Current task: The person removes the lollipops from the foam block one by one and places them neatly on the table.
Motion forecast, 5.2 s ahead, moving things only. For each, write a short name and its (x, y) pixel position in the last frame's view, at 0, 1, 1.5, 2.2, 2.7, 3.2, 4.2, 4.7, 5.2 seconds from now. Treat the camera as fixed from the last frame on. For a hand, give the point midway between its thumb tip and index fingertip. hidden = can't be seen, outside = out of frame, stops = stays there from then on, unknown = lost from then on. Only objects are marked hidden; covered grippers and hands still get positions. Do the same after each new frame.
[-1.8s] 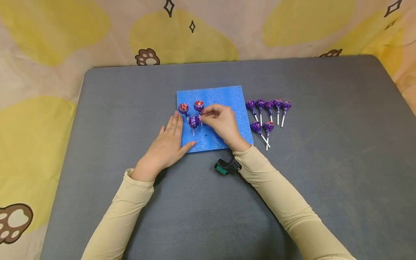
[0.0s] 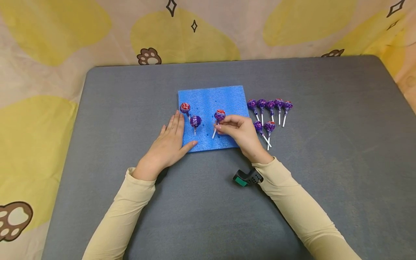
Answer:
purple wrapped lollipop: (219, 118) (266, 121) (285, 115) (284, 123) (281, 128) (281, 129) stops
right hand: (215, 126) (259, 129) (276, 123) (279, 131) (278, 133) (276, 134) (276, 137) stops

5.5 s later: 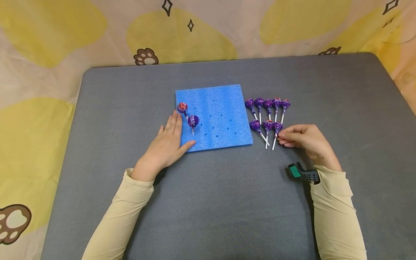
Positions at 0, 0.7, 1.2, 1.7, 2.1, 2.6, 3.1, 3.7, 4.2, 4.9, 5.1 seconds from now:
purple wrapped lollipop: (193, 123) (193, 123) (193, 123) (193, 123) (193, 122) (193, 122) (195, 122) (202, 117) (213, 116) (241, 118) (249, 117)
right hand: (277, 135) (239, 133) (215, 126) (196, 123) (191, 122) (191, 122) (192, 121) (201, 116) (213, 114) (243, 117) (251, 115)

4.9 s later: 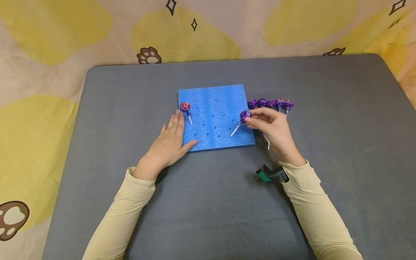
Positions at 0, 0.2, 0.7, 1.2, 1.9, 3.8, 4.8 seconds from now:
purple wrapped lollipop: (244, 118) (252, 117) (277, 113) (294, 115) (290, 131) stops
right hand: (245, 117) (253, 115) (279, 110) (295, 114) (290, 127) (298, 117) (239, 117)

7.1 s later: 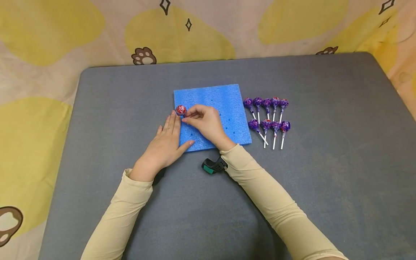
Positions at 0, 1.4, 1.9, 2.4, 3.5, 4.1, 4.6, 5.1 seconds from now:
purple wrapped lollipop: (182, 113) (183, 112) (183, 112) (189, 106) (206, 119) (214, 139) (231, 145) (253, 152)
right hand: (182, 118) (182, 117) (182, 117) (186, 112) (201, 129) (209, 147) (226, 154) (247, 159)

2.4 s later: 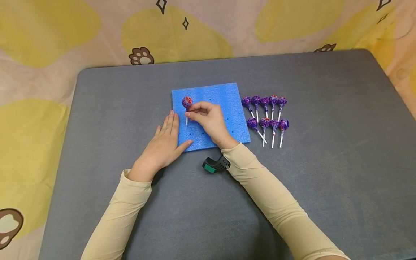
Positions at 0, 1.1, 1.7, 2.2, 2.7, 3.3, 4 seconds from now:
purple wrapped lollipop: (187, 105) (204, 119) (213, 138) (230, 144) (252, 151) (306, 135) (293, 129)
right hand: (184, 112) (199, 128) (208, 146) (224, 153) (245, 158) (297, 143) (289, 135)

